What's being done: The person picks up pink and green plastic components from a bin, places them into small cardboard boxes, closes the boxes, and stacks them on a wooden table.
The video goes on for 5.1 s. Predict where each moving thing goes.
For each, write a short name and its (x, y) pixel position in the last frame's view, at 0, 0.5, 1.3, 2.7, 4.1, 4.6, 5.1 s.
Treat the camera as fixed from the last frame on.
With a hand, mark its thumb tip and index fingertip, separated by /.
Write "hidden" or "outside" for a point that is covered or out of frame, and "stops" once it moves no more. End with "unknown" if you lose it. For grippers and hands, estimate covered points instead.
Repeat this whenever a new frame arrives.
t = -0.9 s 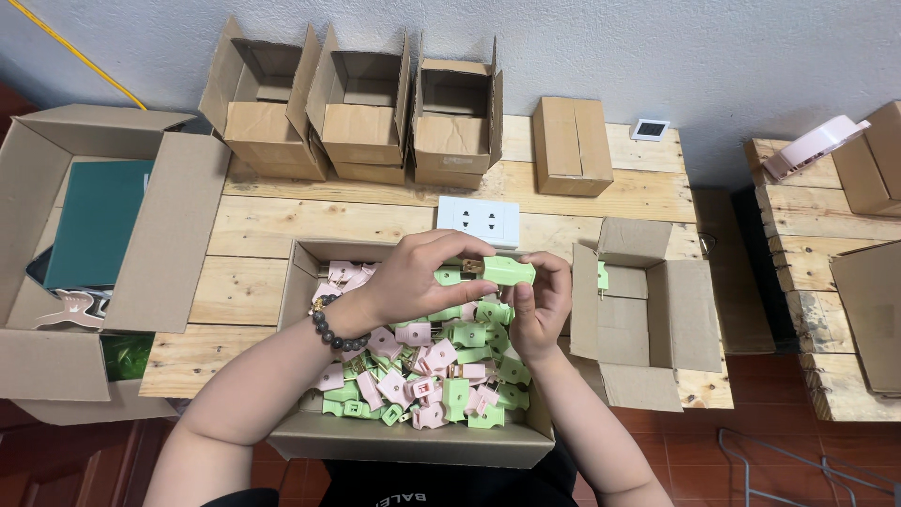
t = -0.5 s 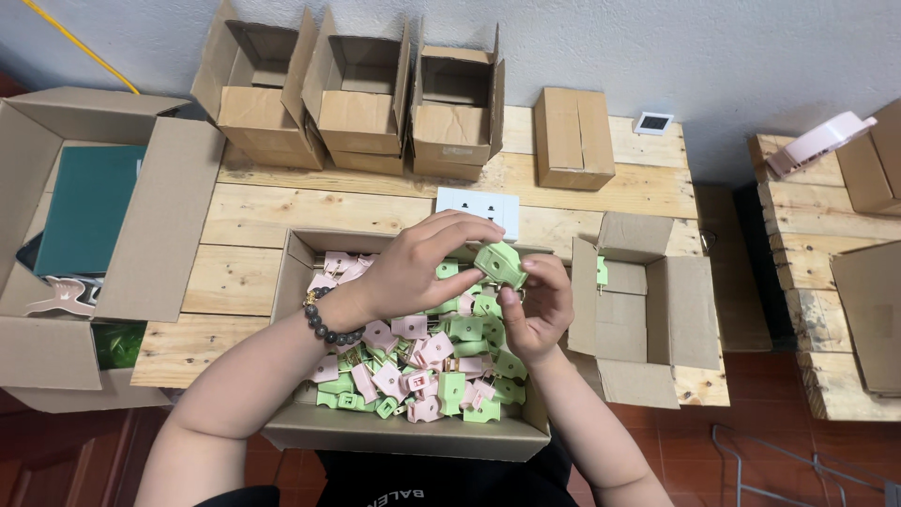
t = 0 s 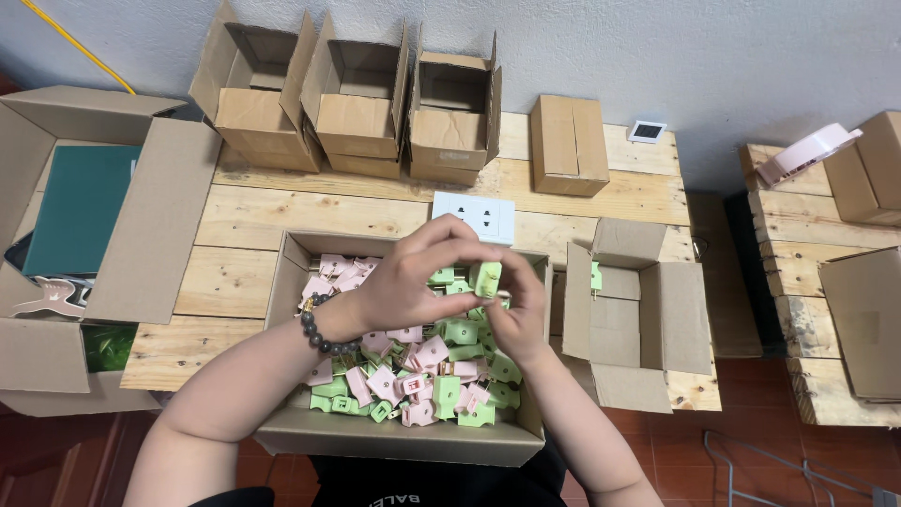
green plastic plug: (489, 279) (505, 272) (500, 268) (495, 278) (495, 274) (454, 209) (453, 205)
left hand: (487, 295)/(499, 256) (491, 292)/(486, 252) (486, 286)/(490, 264) (478, 284)/(505, 260) (490, 290)/(499, 253) (465, 228)/(462, 191) (458, 218)/(457, 196)
right hand: (474, 288)/(489, 249) (521, 290)/(525, 266) (520, 286)/(530, 265) (496, 301)/(517, 278) (490, 276)/(491, 239) (431, 305)/(424, 298) (503, 227)/(497, 217)

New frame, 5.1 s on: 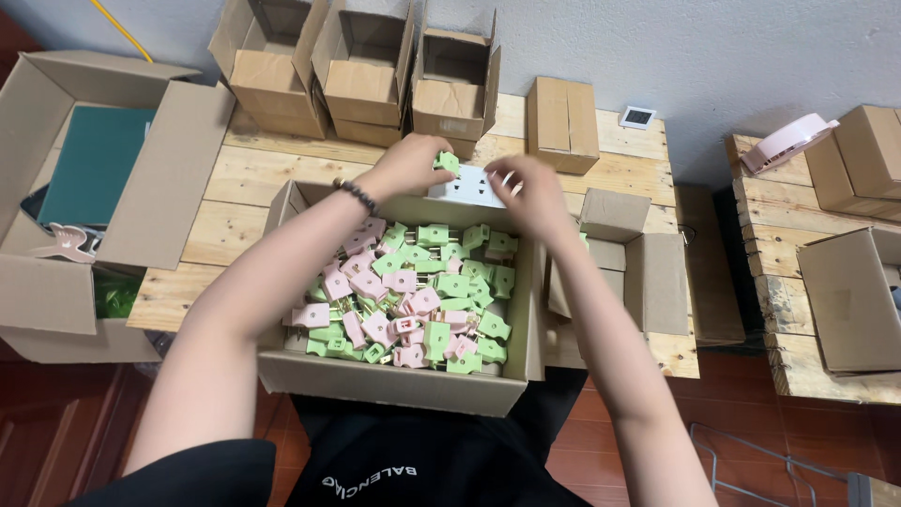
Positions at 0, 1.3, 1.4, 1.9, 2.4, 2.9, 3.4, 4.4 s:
green plastic plug: (448, 163) (472, 151) (467, 156) (476, 173) (480, 169) (484, 166) (488, 163) hidden
left hand: (452, 175)/(451, 156) (461, 182)/(465, 168) (462, 170)/(471, 149) (478, 168)/(486, 172) (489, 170)/(491, 170) (480, 190)/(481, 173) (498, 181)/(486, 156) (465, 169)/(468, 171)
right hand: (493, 179)/(487, 169) (489, 205)/(494, 174) (489, 204)/(495, 173) (490, 203)/(495, 168) (490, 211)/(503, 187) (487, 210)/(498, 182) (492, 207)/(501, 180) (489, 209)/(498, 173)

